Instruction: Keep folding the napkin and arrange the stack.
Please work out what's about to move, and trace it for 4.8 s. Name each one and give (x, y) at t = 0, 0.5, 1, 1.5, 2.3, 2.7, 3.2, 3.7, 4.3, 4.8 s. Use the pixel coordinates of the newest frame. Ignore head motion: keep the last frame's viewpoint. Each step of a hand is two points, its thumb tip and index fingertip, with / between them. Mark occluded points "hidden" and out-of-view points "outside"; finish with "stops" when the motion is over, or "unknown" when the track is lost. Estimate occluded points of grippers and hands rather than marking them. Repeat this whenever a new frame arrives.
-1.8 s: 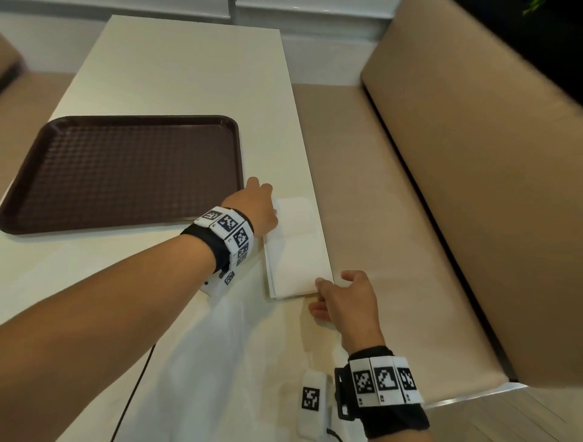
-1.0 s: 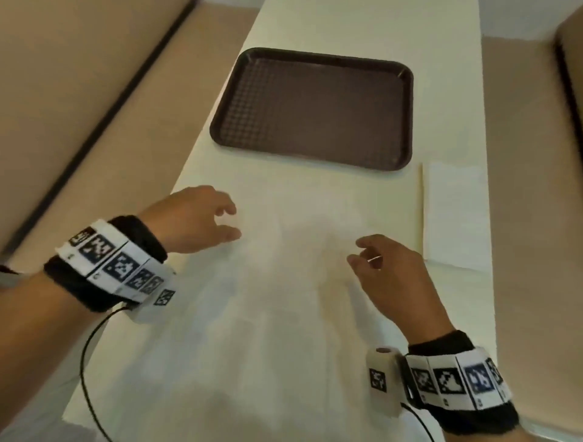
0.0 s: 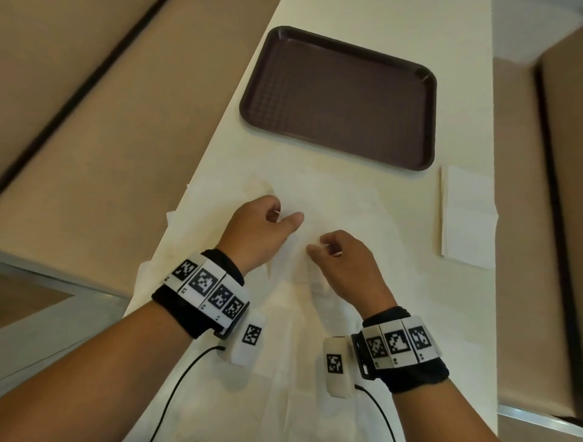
white paper napkin: (293, 248) (339, 246) (345, 243) (435, 211) (475, 215) stops
left hand: (302, 209)/(283, 221) (312, 209)/(319, 207) (334, 211)/(329, 194) (439, 206)/(457, 173) (469, 181)/(482, 172) (463, 177)/(474, 169) (464, 194)/(461, 187) (323, 270)/(328, 242) (261, 344)/(267, 275) (255, 337)/(298, 302)
right hand: (310, 243)/(321, 238) (361, 219)/(368, 229) (365, 249)/(360, 243) (439, 233)/(428, 226) (501, 243)/(507, 241) (496, 240)/(499, 239) (483, 243)/(484, 230) (402, 291)/(404, 275) (324, 315)/(331, 296) (340, 305)/(342, 292)

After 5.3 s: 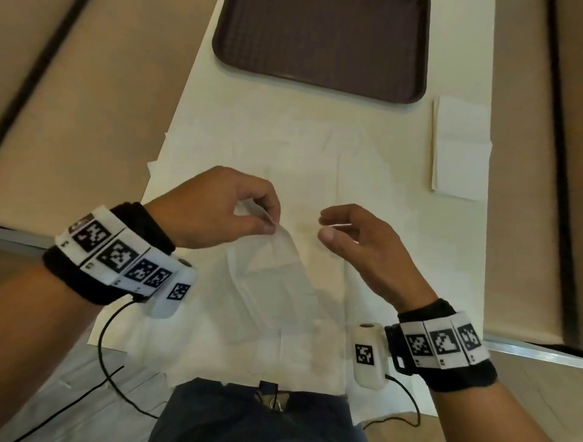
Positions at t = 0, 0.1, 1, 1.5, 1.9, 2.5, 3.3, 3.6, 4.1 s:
white paper napkin: (271, 273) (295, 245) (362, 216) (477, 222) (496, 181) (481, 141) (465, 150) stops
left hand: (276, 227)/(277, 222) (295, 195)/(294, 189) (329, 208)/(340, 183) (461, 222)/(457, 215) (500, 151)/(500, 143) (463, 99)/(455, 103) (453, 109)/(449, 97) (481, 114)/(491, 89) (479, 128)/(486, 96)
right hand: (317, 229)/(322, 214) (341, 235)/(313, 217) (403, 224)/(414, 197) (477, 189)/(498, 140) (478, 217)/(471, 211) (496, 177)/(499, 188) (481, 184)/(477, 197) (507, 173)/(520, 174) (458, 179)/(461, 164)

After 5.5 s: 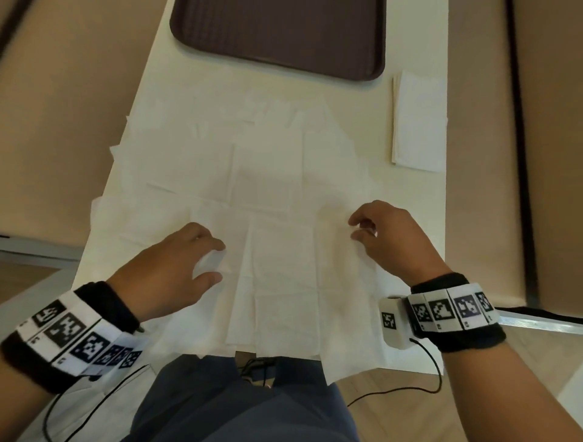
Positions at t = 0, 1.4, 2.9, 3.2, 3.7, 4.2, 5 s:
white paper napkin: (284, 284) (373, 172) (435, 107) (428, 118) (422, 127) (422, 118) (422, 118)
left hand: (222, 274)/(226, 243) (397, 135)/(407, 147) (431, 88)/(452, 62) (418, 84)/(439, 70) (406, 91)/(419, 84) (430, 89)/(423, 77) (311, 274)/(307, 240)
right hand: (354, 231)/(349, 224) (441, 180)/(395, 159) (434, 146)/(426, 148) (434, 149)/(428, 157) (429, 157)/(428, 165) (441, 152)/(440, 171) (358, 263)/(363, 242)

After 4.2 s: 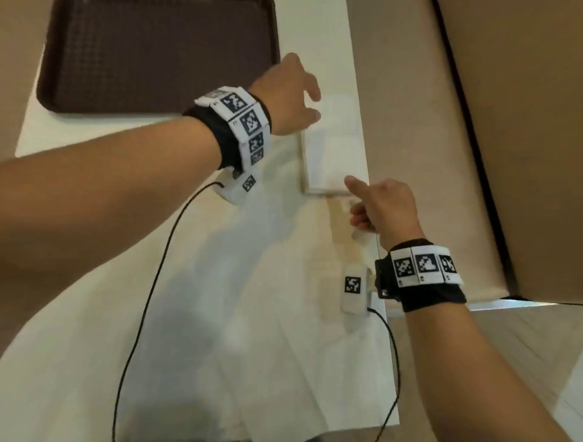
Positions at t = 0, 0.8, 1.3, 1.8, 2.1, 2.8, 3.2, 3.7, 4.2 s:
white paper napkin: hidden (277, 373) (260, 352) (240, 268) (233, 269) (251, 259) (275, 210) (336, 138) (339, 140)
left hand: (321, 113)/(315, 100) (217, 350)/(217, 305) (234, 323)/(224, 314) (193, 245)/(213, 220) (183, 243)/(210, 233) (220, 277)/(255, 244) (262, 173)/(273, 163) (321, 105)/(326, 99) (316, 101)/(312, 102)
right hand: (347, 178)/(353, 197) (281, 318)/(284, 292) (273, 281)/(280, 284) (277, 236)/(282, 240) (263, 244)/(267, 237) (263, 208)/(263, 211) (300, 189)/(311, 180) (337, 182)/(332, 184) (347, 176)/(345, 187)

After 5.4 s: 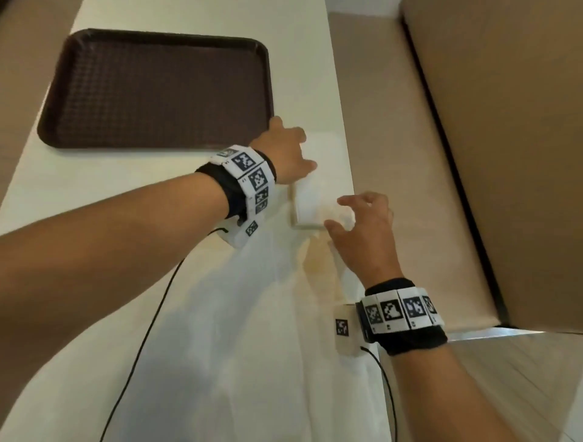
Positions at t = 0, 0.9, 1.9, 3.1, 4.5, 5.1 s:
white paper napkin: hidden (320, 383) (316, 388) (266, 320) (324, 171) (322, 178)
left hand: (315, 163)/(303, 142) (205, 360)/(213, 312) (205, 357)/(211, 314) (253, 272)/(283, 279) (304, 146)/(315, 135) (302, 160)/(306, 145)
right hand: (330, 219)/(337, 200) (306, 325)/(308, 305) (320, 320)/(318, 319) (365, 254)/(351, 286) (339, 211)/(338, 214) (342, 208)/(350, 206)

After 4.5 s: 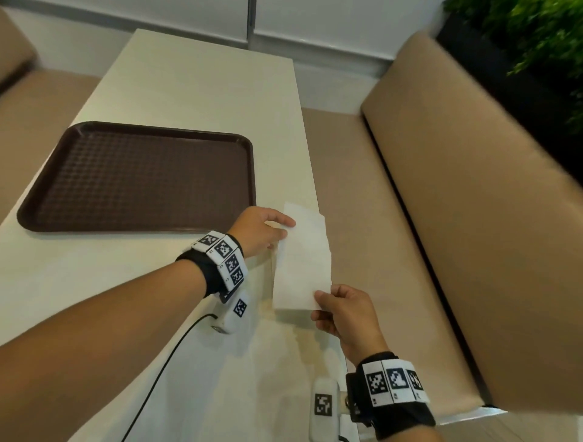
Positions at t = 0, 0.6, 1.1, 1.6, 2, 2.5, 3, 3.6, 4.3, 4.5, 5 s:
white paper napkin: (302, 258) (301, 261) (301, 262) (288, 257) stops
white paper napkin: hidden hidden hidden hidden (200, 359) (195, 358) (179, 353) (186, 326) (189, 338) (183, 364) (222, 376)
left hand: (284, 232)/(294, 224) (282, 242)/(286, 229) (284, 251)/(274, 234) (194, 363)/(205, 312) outside/(171, 360) (149, 439)/(161, 364) (150, 440)/(160, 364) (145, 407)/(135, 334) (131, 326)/(141, 287) (113, 337)/(115, 268) (199, 400)/(224, 312)
right hand: (318, 295)/(317, 297) (320, 290)/(327, 287) (328, 294)/(339, 290) (294, 329)/(301, 323) (227, 343)/(241, 337) (211, 336)/(226, 351) (207, 314)/(208, 324) (231, 288)/(229, 301) (252, 331)/(268, 278) (250, 335)/(247, 307) (242, 341)/(223, 319)

